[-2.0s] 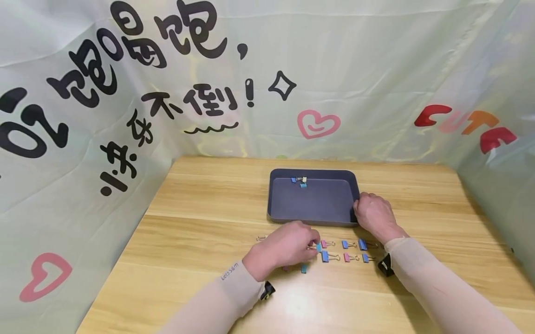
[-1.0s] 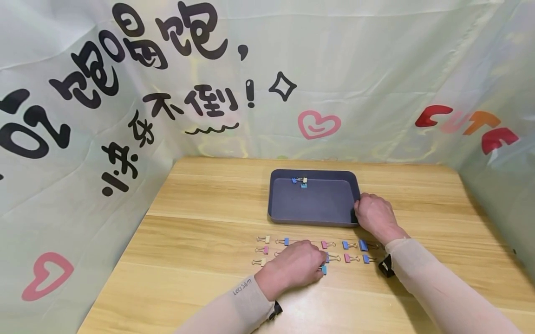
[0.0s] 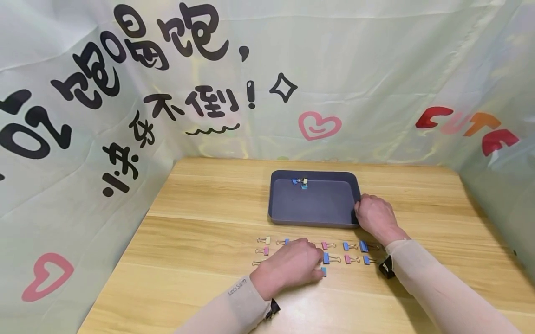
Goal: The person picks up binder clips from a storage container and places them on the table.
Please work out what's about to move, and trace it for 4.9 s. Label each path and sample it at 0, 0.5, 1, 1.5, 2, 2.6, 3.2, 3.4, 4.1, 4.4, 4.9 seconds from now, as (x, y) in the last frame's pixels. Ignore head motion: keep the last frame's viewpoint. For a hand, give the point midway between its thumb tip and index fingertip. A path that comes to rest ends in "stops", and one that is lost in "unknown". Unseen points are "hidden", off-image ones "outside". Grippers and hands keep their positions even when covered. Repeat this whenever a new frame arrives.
teal binder clip: (304, 186) (304, 186) (304, 186) (304, 186) (301, 192) (301, 199) (300, 201) (299, 201) (282, 206) (264, 215) (247, 231)
left hand: (322, 273) (300, 230) (297, 187) (303, 184) (304, 194) (305, 198) (303, 203) (304, 203) (283, 209) (266, 217) (248, 235)

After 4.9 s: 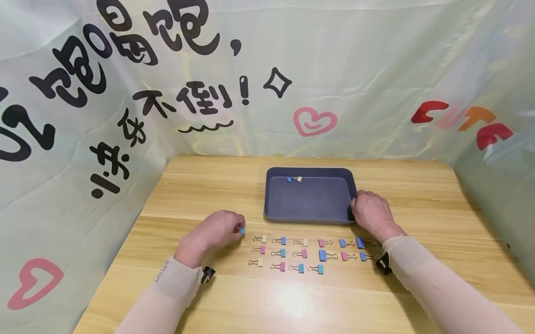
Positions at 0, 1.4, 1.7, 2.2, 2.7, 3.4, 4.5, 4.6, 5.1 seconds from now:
blue binder clip: (289, 179) (289, 179) (289, 179) (289, 179) (290, 185) (291, 193) (292, 195) stops
left hand: (243, 234) (260, 210) (281, 186) (291, 178) (297, 183) (296, 192) (296, 194) (295, 196) (299, 199)

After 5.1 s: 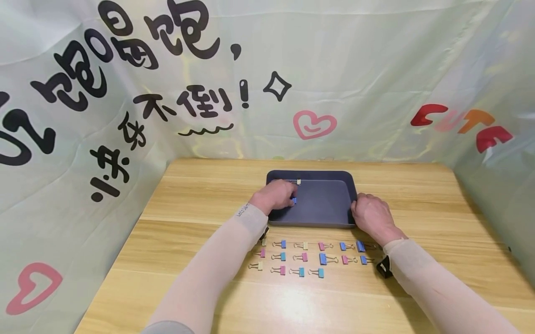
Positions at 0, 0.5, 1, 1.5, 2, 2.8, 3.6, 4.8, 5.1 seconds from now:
blue binder clip: (294, 200) (291, 197) (260, 212) (243, 239) (243, 250) stops
pale yellow binder clip: (298, 182) (298, 182) (298, 182) (298, 182) (298, 182) (298, 182) (298, 182) (300, 191) (299, 193)
left hand: (299, 202) (293, 200) (263, 214) (246, 243) (245, 254) (247, 249) (288, 187) (303, 194) (305, 193)

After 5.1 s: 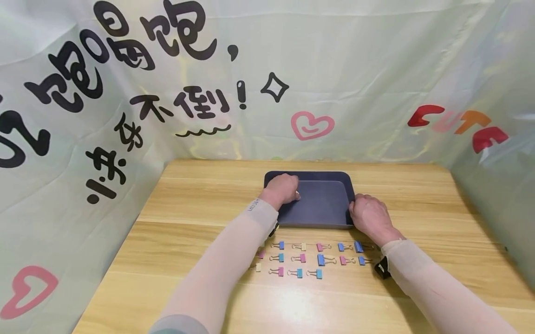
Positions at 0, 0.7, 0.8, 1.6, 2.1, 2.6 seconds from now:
pale yellow binder clip: (297, 194) (295, 194) (294, 194) (251, 231) (237, 262) (238, 263)
left hand: (302, 194) (300, 196) (299, 196) (257, 235) (239, 266) (241, 267)

